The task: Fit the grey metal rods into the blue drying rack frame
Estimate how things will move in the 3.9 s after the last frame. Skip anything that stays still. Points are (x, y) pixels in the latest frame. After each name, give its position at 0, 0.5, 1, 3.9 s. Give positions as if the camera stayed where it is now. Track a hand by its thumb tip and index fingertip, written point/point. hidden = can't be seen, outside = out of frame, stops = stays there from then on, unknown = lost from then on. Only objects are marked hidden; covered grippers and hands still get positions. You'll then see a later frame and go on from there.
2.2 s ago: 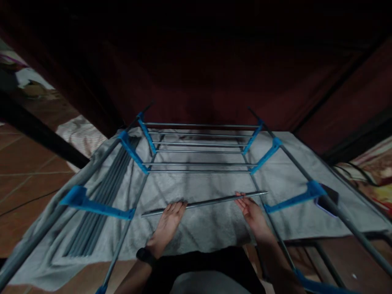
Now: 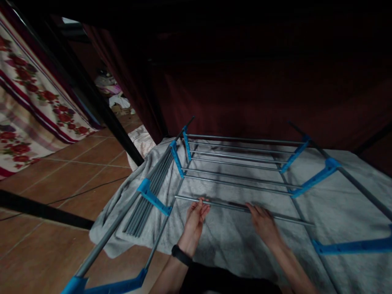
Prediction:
grey metal rod: (239, 210) (230, 205) stops
left hand: (206, 199)/(200, 206) (195, 200)/(195, 198) (192, 198)/(193, 196) (190, 197)/(187, 197)
right hand: (255, 216)/(244, 206) (294, 219)/(313, 216) (294, 213)/(302, 222) (291, 216)/(299, 224)

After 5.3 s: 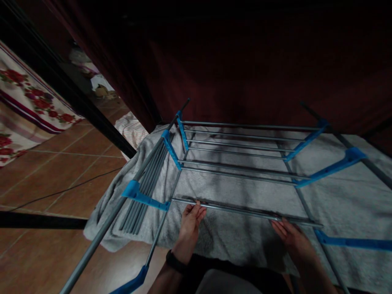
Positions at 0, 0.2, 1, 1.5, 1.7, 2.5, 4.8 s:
grey metal rod: (241, 212) (240, 209) (231, 196) (224, 185) (217, 177) (289, 94) (245, 199)
left hand: (202, 201)/(195, 207) (203, 198)/(196, 204) (217, 191)/(212, 191) (243, 190)/(237, 189) (258, 192)/(251, 191) (248, 174)/(247, 163) (185, 197)/(190, 192)

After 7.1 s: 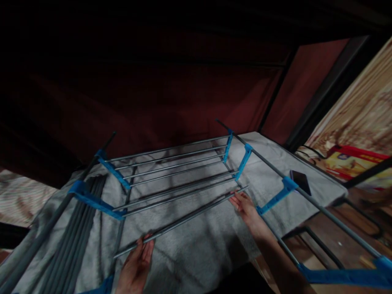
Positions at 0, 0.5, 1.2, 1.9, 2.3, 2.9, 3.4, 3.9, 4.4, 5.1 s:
grey metal rod: (192, 216) (188, 221) (189, 222) (197, 220) (201, 218) (204, 217) (204, 218) (202, 216) (207, 212) (203, 214)
left hand: (144, 244)/(141, 240) (146, 239)/(144, 243) (148, 238)/(144, 248) (134, 250)/(128, 253) (132, 250)/(124, 258) (133, 245)/(127, 255) (134, 245)/(129, 253) (135, 241)/(126, 246) (146, 241)/(138, 243) (137, 255)/(134, 254)
right hand: (234, 193)/(239, 197) (231, 198)/(235, 202) (233, 200)/(237, 204) (234, 202)/(238, 203) (238, 201)/(242, 202) (238, 200)/(239, 202) (238, 200)/(240, 203) (236, 202)/(239, 201) (227, 204)/(229, 204) (220, 203)/(222, 202)

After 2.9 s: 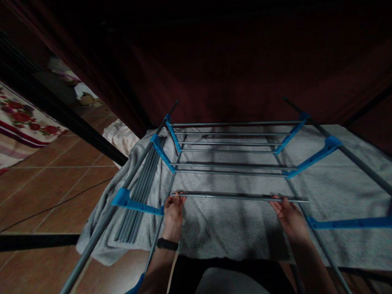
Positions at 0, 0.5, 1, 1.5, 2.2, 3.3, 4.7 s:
grey metal rod: (239, 197) (239, 198) (238, 196) (244, 194) (240, 194) (242, 169) (240, 193)
left hand: (179, 192)/(175, 196) (179, 192)/(176, 196) (181, 190)/(175, 191) (190, 193)/(183, 193) (182, 200)/(179, 198) (191, 203)/(189, 200) (191, 188)/(186, 190)
right hand: (282, 197)/(283, 200) (283, 197)/(283, 201) (281, 198)/(283, 199) (269, 195)/(271, 196) (262, 192)/(262, 191) (239, 174)/(236, 169) (256, 199)/(240, 190)

